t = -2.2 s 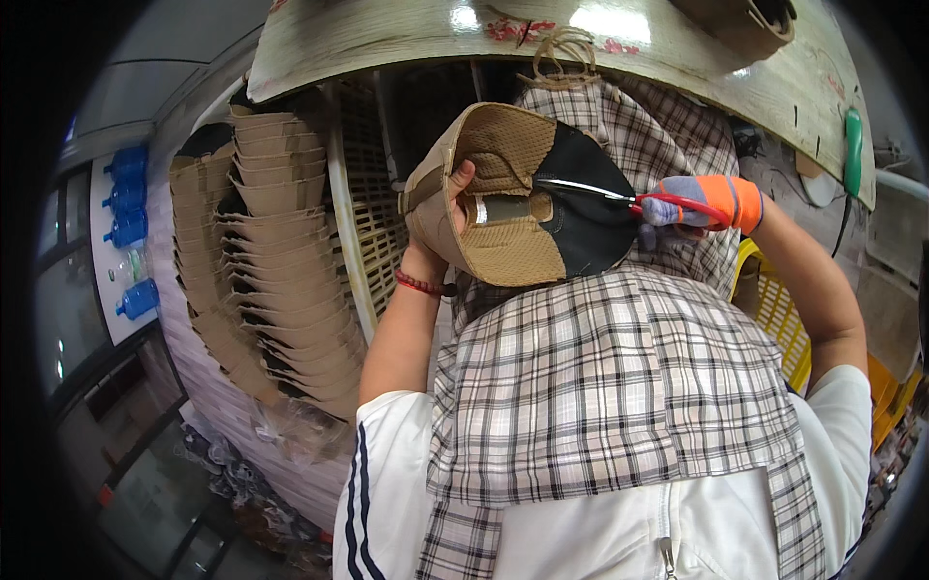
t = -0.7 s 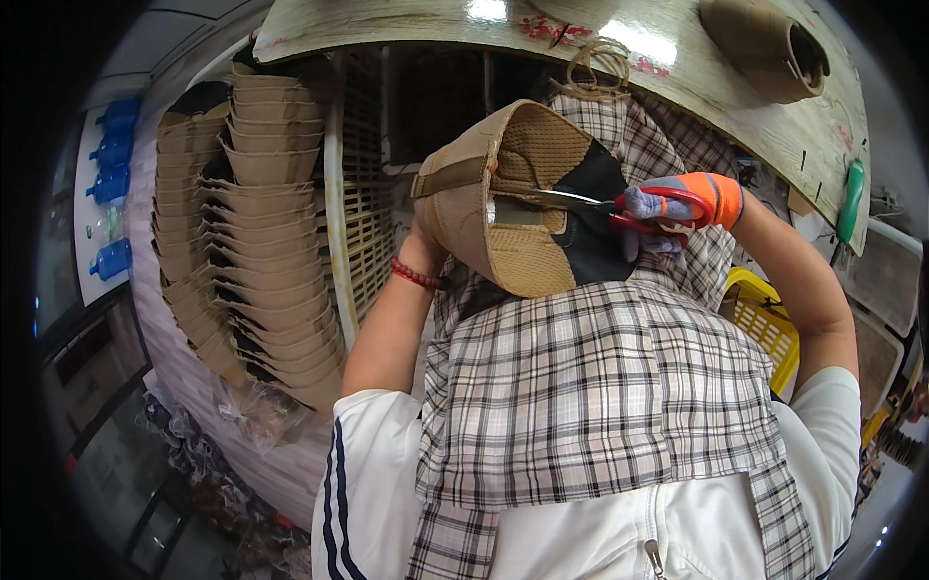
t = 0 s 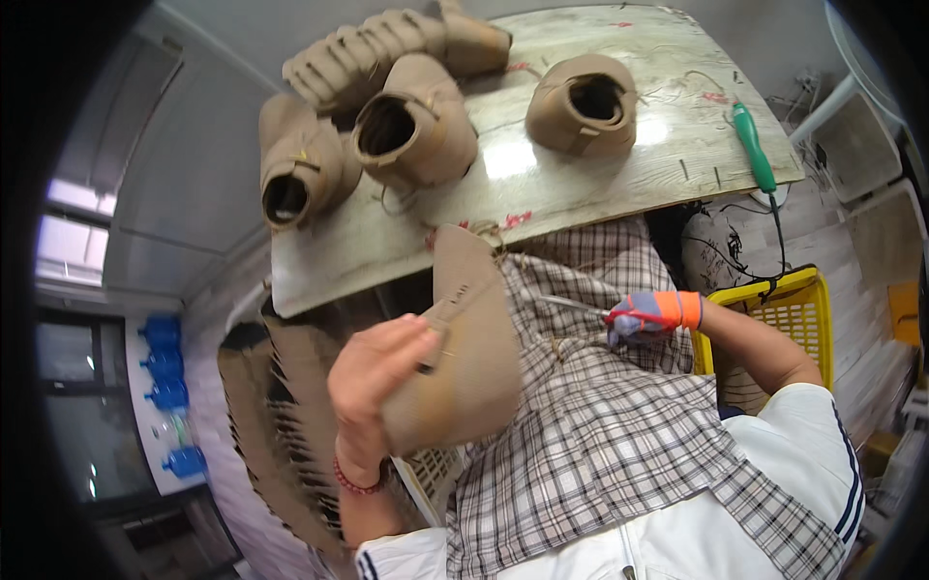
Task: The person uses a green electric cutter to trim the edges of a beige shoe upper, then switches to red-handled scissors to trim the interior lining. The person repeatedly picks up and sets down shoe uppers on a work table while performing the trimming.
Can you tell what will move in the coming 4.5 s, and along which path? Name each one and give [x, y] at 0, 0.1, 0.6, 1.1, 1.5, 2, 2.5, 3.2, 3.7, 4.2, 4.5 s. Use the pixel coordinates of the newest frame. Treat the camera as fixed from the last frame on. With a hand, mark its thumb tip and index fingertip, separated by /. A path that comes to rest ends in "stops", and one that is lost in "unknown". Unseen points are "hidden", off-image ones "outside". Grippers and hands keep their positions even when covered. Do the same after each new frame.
red-handled scissors: [605, 313] [607, 314] [588, 308] [583, 304] [596, 291] [561, 280] [550, 296] [542, 307] [551, 351] [546, 370] [554, 345]
beige shoe upper: [457, 348] [521, 289] [593, 99] [587, 121] stops
beige shoe upper: [417, 125] [417, 125] [417, 125] [426, 114] [302, 85] [462, 350] [481, 341] [484, 344] [486, 360] [492, 373] [491, 371]
left hand: [421, 366]/[429, 333] [485, 320]/[509, 282] [587, 87]/[619, 101] [368, 115]/[402, 85] [257, 84]/[277, 63] [400, 351]/[413, 334] [440, 348]/[446, 330] [456, 352]/[445, 335] [444, 399]/[448, 378] [462, 410]/[452, 398] [464, 411]/[461, 393]
right hand: [619, 331]/[613, 343] [613, 328]/[609, 345] [597, 318]/[582, 349] [591, 310]/[579, 342] [603, 306]/[594, 327] [573, 293]/[570, 266] [567, 304]/[559, 283] [560, 307]/[552, 287] [565, 358]/[562, 333] [565, 369]/[561, 348] [571, 350]/[564, 331]

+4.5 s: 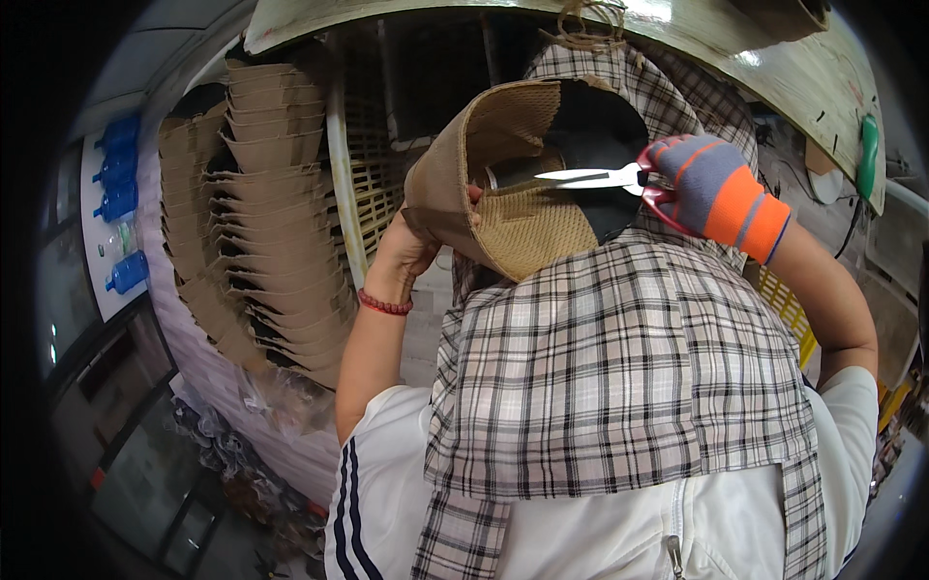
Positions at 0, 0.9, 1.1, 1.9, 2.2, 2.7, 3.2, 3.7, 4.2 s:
red-handled scissors: [627, 177] [609, 206] [616, 176] [567, 178] [627, 167] [608, 183] [584, 186] [567, 190] [603, 168]
left hand: [471, 217]/[470, 193] [467, 213]/[470, 189] [474, 216]/[475, 193] [478, 215]/[479, 196] [475, 212]/[481, 196] [475, 212]/[486, 191] [478, 220]/[484, 195] [476, 221]/[477, 196] [465, 190]/[468, 169]
right hand: [646, 193]/[647, 167] [635, 214]/[639, 191] [631, 194]/[639, 171] [594, 185]/[596, 160] [645, 187]/[650, 154] [627, 231]/[639, 173] [604, 241]/[629, 175] [594, 221]/[611, 183] [624, 195]/[637, 188]

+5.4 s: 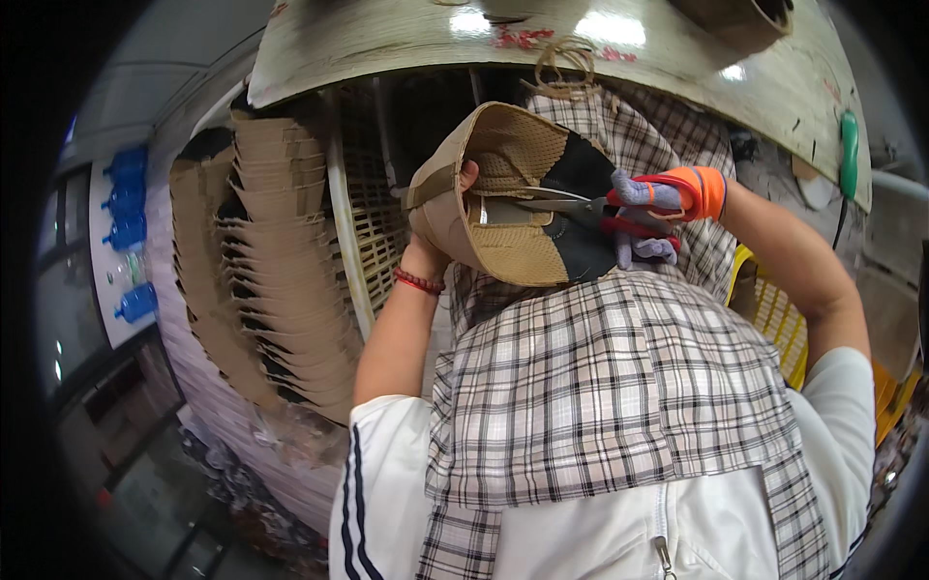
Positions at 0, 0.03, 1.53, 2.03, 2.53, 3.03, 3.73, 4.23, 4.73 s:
red-handled scissors: [598, 206] [600, 202] [649, 178] [663, 174] [662, 172] [722, 157] [597, 171] [593, 167] [602, 166]
beige shoe upper: [511, 196] [512, 195] outside [736, 15] stops
beige shoe upper: hidden hidden hidden hidden hidden [386, 40] [512, 186] stops
right hand: [615, 181]/[630, 259] [624, 175]/[630, 255] [676, 187]/[626, 230] [686, 178]/[632, 227] [675, 181]/[633, 220] [693, 174]/[707, 152] [616, 181]/[616, 158] [617, 177]/[615, 154] [623, 175]/[624, 154]

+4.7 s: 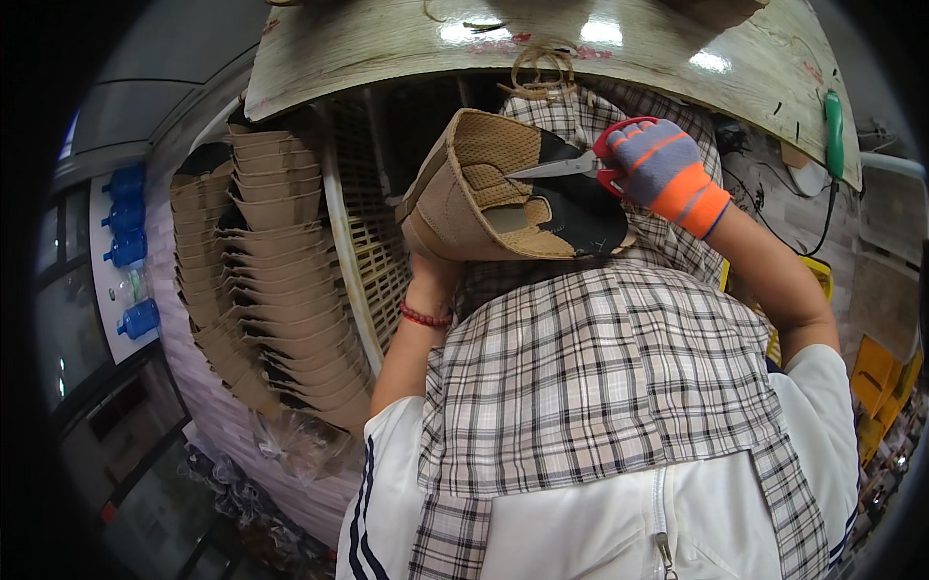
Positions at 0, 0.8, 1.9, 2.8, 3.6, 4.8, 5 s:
red-handled scissors: [588, 164] [586, 164] [596, 191] [585, 239] [545, 229] stops
beige shoe upper: [508, 188] [505, 183] [503, 200] [506, 221] [496, 227] stops
left hand: [456, 193]/[447, 172] [446, 190]/[444, 169] [435, 225]/[448, 221] [462, 260]/[454, 241] [458, 267]/[462, 252] [461, 268]/[463, 250] [465, 268]/[471, 250]
right hand: [609, 172]/[609, 151] [608, 172]/[614, 144] [612, 208]/[614, 179] [614, 247]/[615, 223] [573, 229]/[566, 208] [560, 258]/[567, 216] [560, 263]/[582, 220]

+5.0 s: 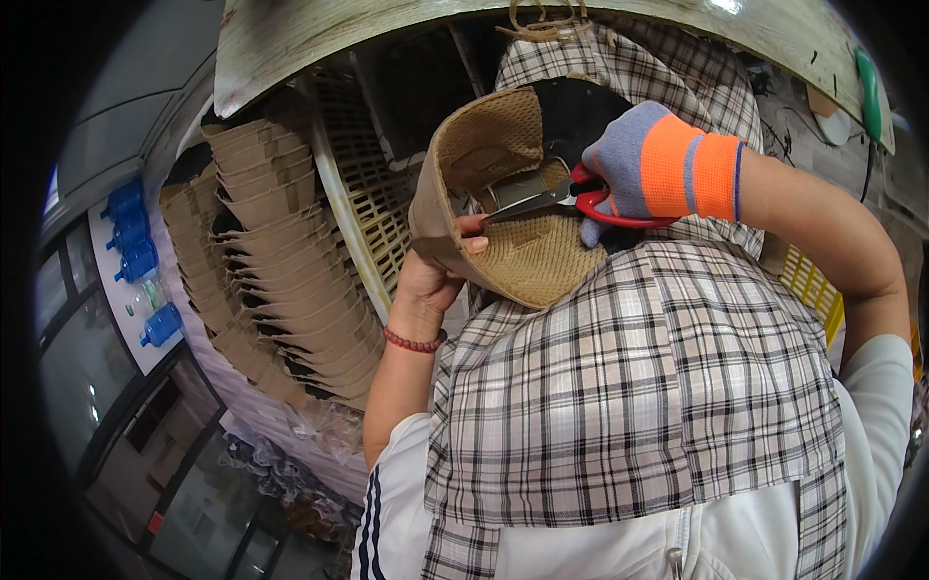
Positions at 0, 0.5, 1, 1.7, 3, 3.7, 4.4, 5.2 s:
red-handled scissors: [562, 193] [582, 153] [568, 136] [568, 156] [684, 149] [689, 124] [689, 109] [659, 97]
beige shoe upper: [514, 193] [523, 180] [523, 178] [523, 180] [454, 215] hidden hidden hidden
beige shoe upper: hidden hidden hidden hidden outside outside outside [506, 143]
left hand: [481, 240]/[485, 217] [424, 177]/[444, 159] [437, 162]/[444, 142] [430, 160]/[435, 142] [411, 180]/[421, 124] unknown
right hand: [589, 229]/[611, 177] [604, 179]/[637, 193] [550, 151]/[627, 185] [567, 174]/[618, 178] [704, 183]/[695, 195] [717, 135]/[656, 173] [714, 117]/[656, 157] [676, 117]/[681, 81]

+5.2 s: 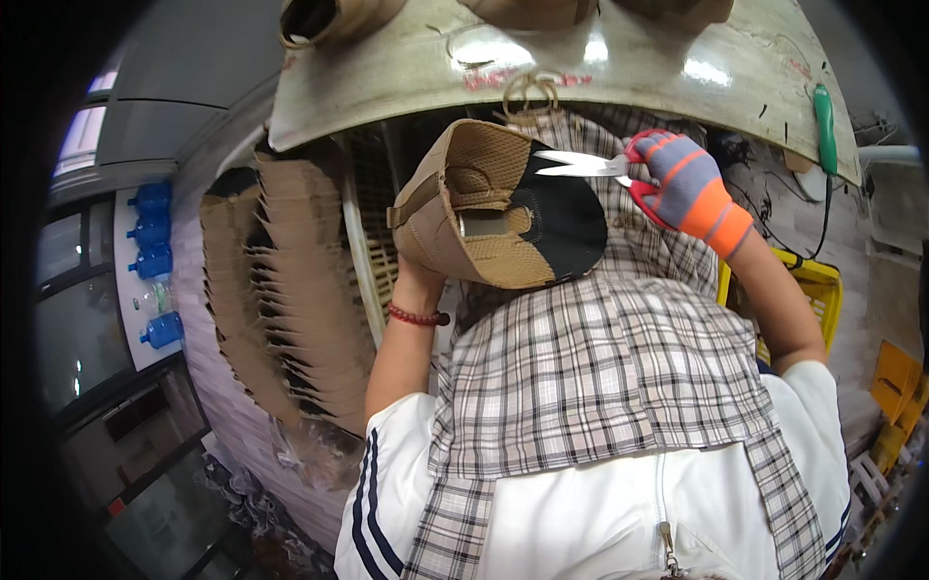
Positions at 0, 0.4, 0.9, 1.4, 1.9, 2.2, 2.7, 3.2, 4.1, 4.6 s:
red-handled scissors: [615, 168] [577, 191] [577, 186] [588, 173] [590, 161] [574, 188] [577, 189] [587, 175] [618, 162] [571, 194]
left hand: [445, 184]/[442, 191] [450, 201]/[457, 183] [447, 201]/[458, 185] [451, 201]/[460, 185] [452, 202]/[457, 185] [450, 203]/[456, 186] [455, 201]/[456, 183] [452, 203]/[456, 187] [448, 205]/[458, 211] [454, 200]/[462, 202]
right hand: [630, 184]/[633, 154] [595, 200]/[593, 177] [595, 194]/[593, 169] [602, 181]/[607, 159] [601, 174]/[604, 154] [592, 196]/[590, 171] [594, 197]/[597, 173] [598, 200]/[606, 186] [610, 179]/[620, 172] [596, 202]/[596, 176]

